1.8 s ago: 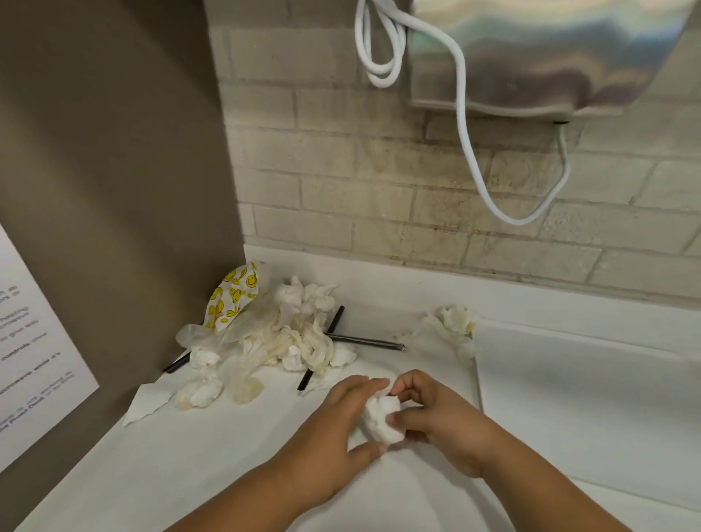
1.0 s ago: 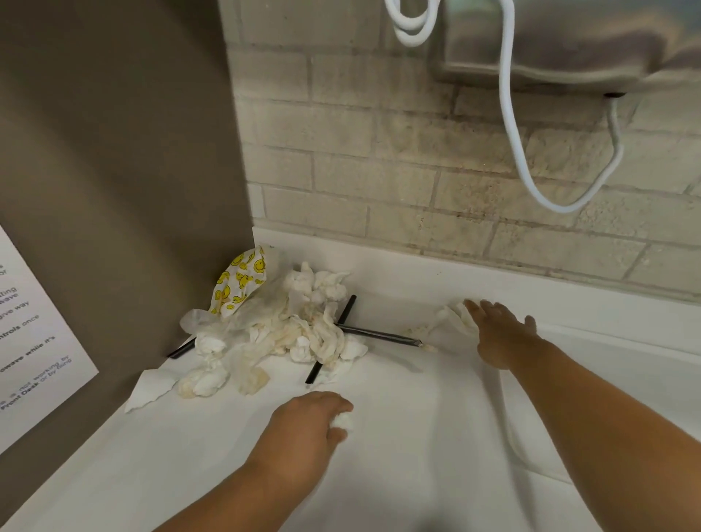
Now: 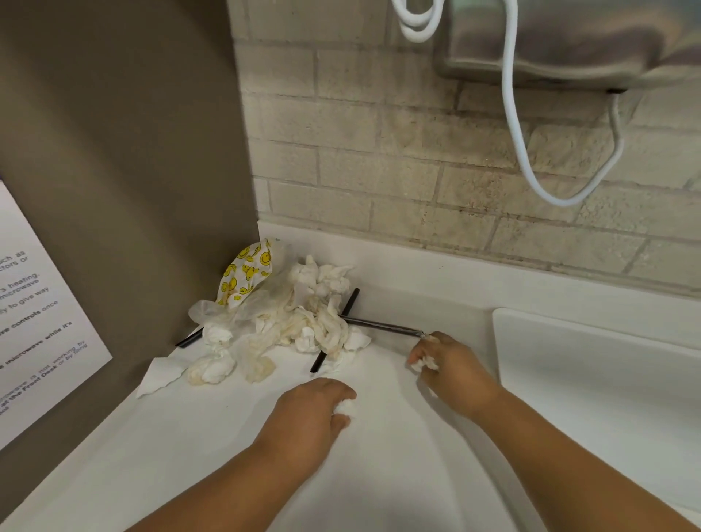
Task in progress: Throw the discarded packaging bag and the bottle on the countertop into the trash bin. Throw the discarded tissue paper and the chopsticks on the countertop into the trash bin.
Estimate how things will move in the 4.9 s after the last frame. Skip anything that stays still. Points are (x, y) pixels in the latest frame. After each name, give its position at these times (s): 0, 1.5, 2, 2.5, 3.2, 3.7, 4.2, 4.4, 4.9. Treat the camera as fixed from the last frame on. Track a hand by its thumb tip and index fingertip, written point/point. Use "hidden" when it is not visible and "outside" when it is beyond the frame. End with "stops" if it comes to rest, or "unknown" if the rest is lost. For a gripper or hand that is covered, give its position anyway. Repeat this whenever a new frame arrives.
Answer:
white tissue ball: (343, 409) outside outside outside outside outside hidden hidden hidden
stained crumpled tissue: (425, 358) outside outside outside outside outside hidden hidden hidden
left hand: (352, 405)/(361, 381) outside outside outside outside outside outside outside (166, 489)/(186, 478)
right hand: (428, 368)/(412, 366) outside outside outside outside outside outside outside (337, 395)/(328, 396)

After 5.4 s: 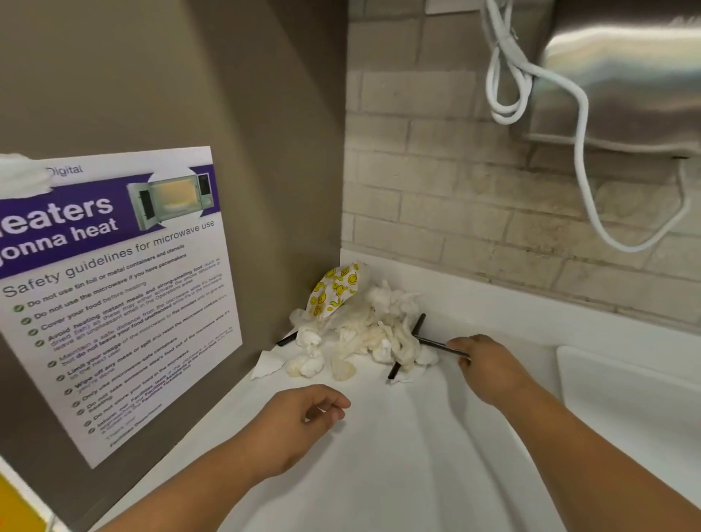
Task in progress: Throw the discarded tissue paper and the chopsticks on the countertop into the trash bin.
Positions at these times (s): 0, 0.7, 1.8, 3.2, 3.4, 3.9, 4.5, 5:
plastic-wrapped black chopstick: (449, 349) (377, 417) (360, 426) (349, 354) (327, 340) (287, 299) (255, 296) (214, 361)
black chopstick: (406, 348) (406, 348) (406, 348) (406, 348) (400, 369) (401, 369) (438, 315) (347, 377)
smooth white paper piece: hidden hidden (343, 368) (350, 390) (331, 393) (308, 365) (298, 365) (207, 455)
thin beige tissue strip: hidden hidden (345, 387) hidden (331, 418) (301, 411) (295, 419) hidden
ragged white tissue: (423, 359) (423, 359) (422, 352) (424, 369) (393, 404) (369, 400) (399, 395) (399, 395)
left hand: (337, 411)/(352, 407) (360, 414)/(360, 400) (330, 449)/(344, 416) (332, 378)/(331, 381) (313, 369)/(308, 379) (286, 349)/(290, 346) (265, 357)/(268, 360) (183, 430)/(192, 423)
right hand: (463, 355)/(447, 342) (378, 473)/(383, 441) (400, 385)/(391, 363) (436, 370)/(415, 351) (413, 394)/(381, 367) (392, 395)/(376, 387) (436, 313)/(425, 298) (344, 363)/(334, 372)

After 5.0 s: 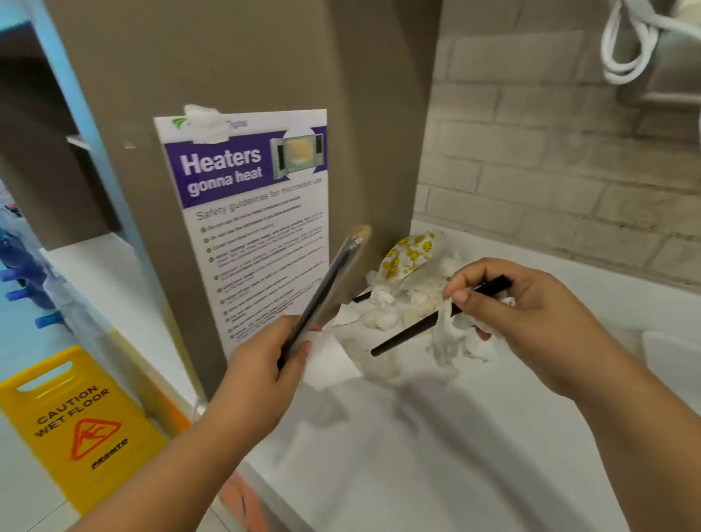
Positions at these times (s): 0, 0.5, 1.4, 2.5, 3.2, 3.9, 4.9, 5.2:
plastic-wrapped black chopstick: (323, 294) (61, 430) outside outside outside outside hidden hidden
black chopstick: (440, 316) outside outside outside outside outside outside hidden
smooth white paper piece: (328, 360) (43, 513) outside outside outside hidden hidden hidden
left hand: (309, 339)/(317, 333) (33, 486)/(29, 489) outside outside outside outside (111, 512)/(125, 502) (199, 434)/(216, 427)
right hand: (453, 292)/(447, 296) (117, 457)/(92, 465) outside outside outside outside (190, 499)/(159, 493) (303, 421)/(279, 413)

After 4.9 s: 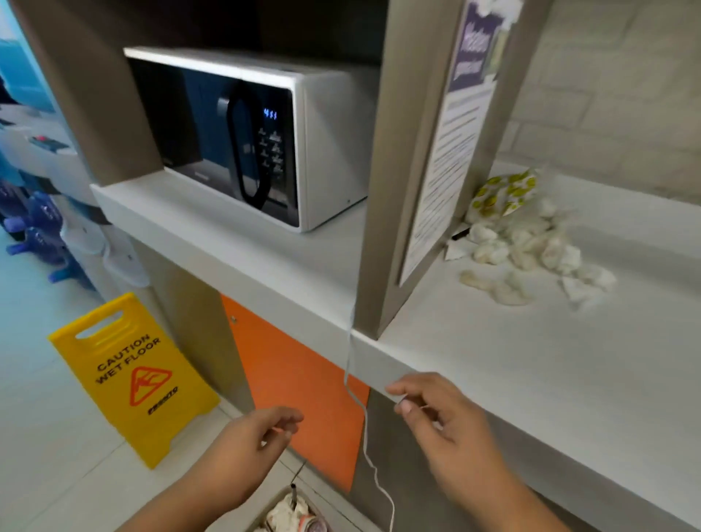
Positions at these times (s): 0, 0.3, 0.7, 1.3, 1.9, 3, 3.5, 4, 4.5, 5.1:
thin beige tissue strip: (496, 287) (496, 287) (496, 287) (510, 293) (501, 285) (492, 303) (530, 306) (494, 300) (485, 308) (407, 357)
ragged white tissue: (588, 284) (588, 284) (588, 284) (590, 281) (597, 298) (572, 300) (538, 293) (508, 292) (498, 299) (413, 332)
round crumpled tissue wad: (561, 257) (561, 257) (561, 257) (561, 257) (561, 257) (561, 257) (561, 257) (558, 262) (558, 276) (487, 316)
left hand: (292, 427)/(309, 416) (395, 348)/(417, 339) (504, 298)/(518, 290) (523, 297)/(521, 264) (531, 276)/(534, 278) (506, 296)/(523, 297) (556, 293)/(540, 286) (525, 295)/(512, 286) (507, 302)/(504, 291) (412, 356)/(423, 335)
right hand: (401, 405)/(383, 397) (514, 330)/(504, 319) (613, 312)/(606, 303) (604, 307)/(583, 282) (617, 314)/(615, 315) (586, 301)/(573, 282) (557, 311)/(552, 269) (567, 279)/(567, 250) (569, 284)/(582, 273) (500, 326)/(482, 299)

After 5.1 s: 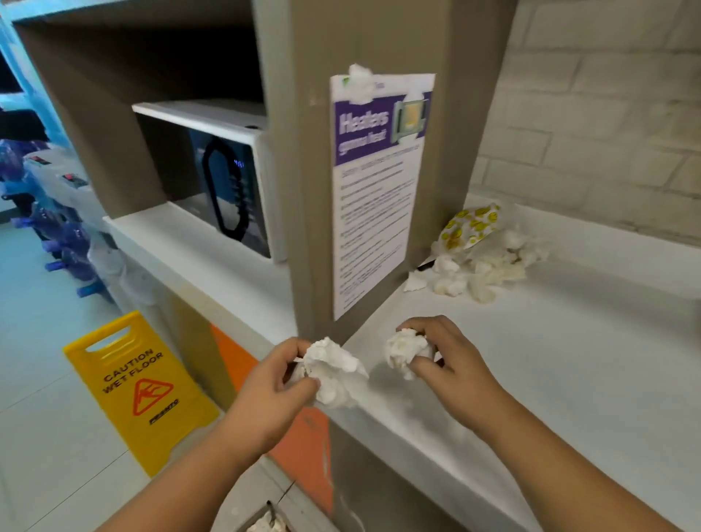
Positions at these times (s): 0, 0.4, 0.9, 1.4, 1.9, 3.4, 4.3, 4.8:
thin beige tissue strip: (325, 386) (183, 486) outside outside outside hidden hidden hidden
ragged white tissue: (333, 363) (198, 463) (223, 520) outside outside hidden hidden hidden
round crumpled tissue wad: (406, 350) (247, 489) outside outside outside hidden hidden hidden
left hand: (318, 386)/(331, 368) (176, 491)/(188, 476) outside outside outside (302, 384)/(320, 379) (443, 318)/(453, 302) (438, 298)/(430, 265)
right hand: (409, 361)/(396, 335) (261, 493)/(239, 465) outside outside outside (423, 385)/(403, 384) (519, 312)/(506, 292) (488, 307)/(479, 278)

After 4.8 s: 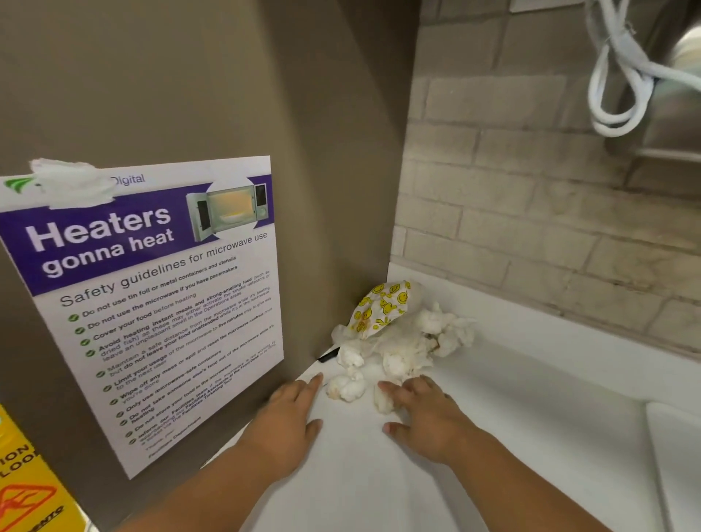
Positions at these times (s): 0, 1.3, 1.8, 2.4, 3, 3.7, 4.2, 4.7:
flat white tissue scrap: hidden (316, 380) (351, 419) (295, 427) (264, 476) outside outside outside
small beige tissue wad: (384, 398) (413, 423) (364, 413) (310, 422) (281, 466) outside outside outside
small stained white tissue wad: (346, 386) (346, 386) (346, 386) (338, 392) (355, 448) outside outside outside
left hand: (322, 410)/(318, 364) (305, 388)/(319, 370) (359, 411)/(359, 424) (306, 429)/(314, 426) (275, 477)/(288, 470) outside outside outside
right hand: (384, 421)/(381, 378) (432, 426)/(429, 436) (368, 420)/(366, 410) (348, 411)/(332, 369) (351, 455)/(333, 436) outside outside outside

